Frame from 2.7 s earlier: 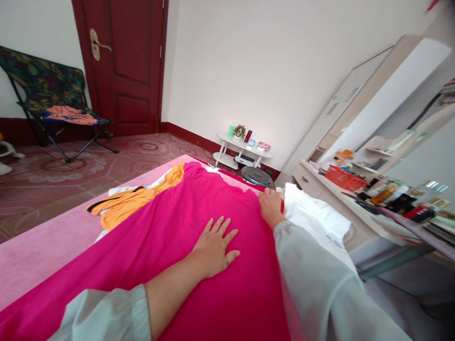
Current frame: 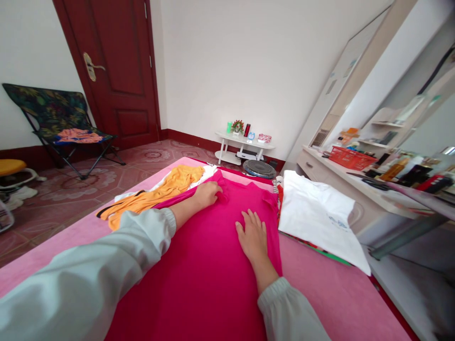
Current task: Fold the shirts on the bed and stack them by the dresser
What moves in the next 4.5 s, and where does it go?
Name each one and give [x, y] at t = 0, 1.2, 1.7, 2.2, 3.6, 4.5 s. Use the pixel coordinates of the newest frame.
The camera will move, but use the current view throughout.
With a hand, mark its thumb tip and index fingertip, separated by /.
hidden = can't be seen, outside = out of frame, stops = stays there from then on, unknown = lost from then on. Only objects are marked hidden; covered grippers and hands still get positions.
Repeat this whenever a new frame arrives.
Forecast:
magenta shirt: [210, 251] [194, 255] [210, 255] [221, 240] [233, 248] [228, 252]
right hand: [240, 223]/[243, 212] [207, 191]/[211, 183] [224, 170]/[222, 174] [244, 194]/[246, 188] [253, 198]/[251, 194] [227, 187]/[232, 181]

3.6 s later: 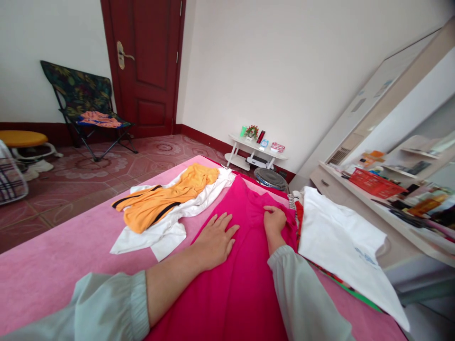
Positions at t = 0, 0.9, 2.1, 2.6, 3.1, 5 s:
magenta shirt: [240, 260] [237, 266] outside outside outside hidden
right hand: [270, 211]/[266, 206] [242, 195]/[248, 188] unknown

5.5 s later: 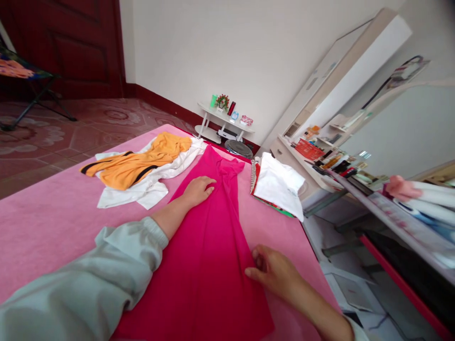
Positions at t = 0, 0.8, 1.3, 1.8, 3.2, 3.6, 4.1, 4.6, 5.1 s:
magenta shirt: [210, 232] [204, 214] [208, 211] [199, 224] [199, 217] [204, 202] stops
left hand: [213, 187]/[217, 183] [210, 183]/[216, 180] [211, 184]/[216, 183] [209, 182]/[213, 172] [203, 187]/[208, 183] [206, 177]/[205, 168] [215, 161]/[212, 158] [217, 159]/[215, 151] [204, 170]/[209, 160]
right hand: [250, 269]/[256, 267] [218, 197]/[216, 198] [226, 167]/[226, 166] [213, 204]/[212, 206] [176, 266]/[176, 254] [185, 246]/[196, 215] stops

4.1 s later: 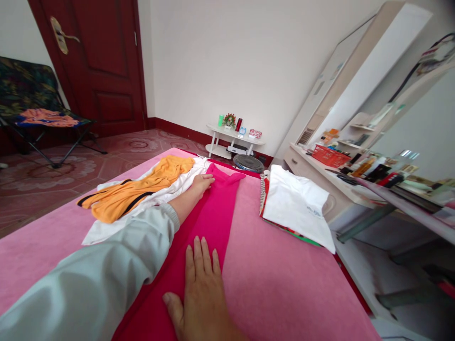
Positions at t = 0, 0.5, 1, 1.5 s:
left hand: [216, 181]/[214, 177] [219, 178]/[217, 170] [204, 192]/[210, 180] [109, 286]/[139, 285]
right hand: [169, 295]/[187, 248] [168, 298]/[187, 248] [170, 297]/[187, 248] [219, 329]/[183, 305]

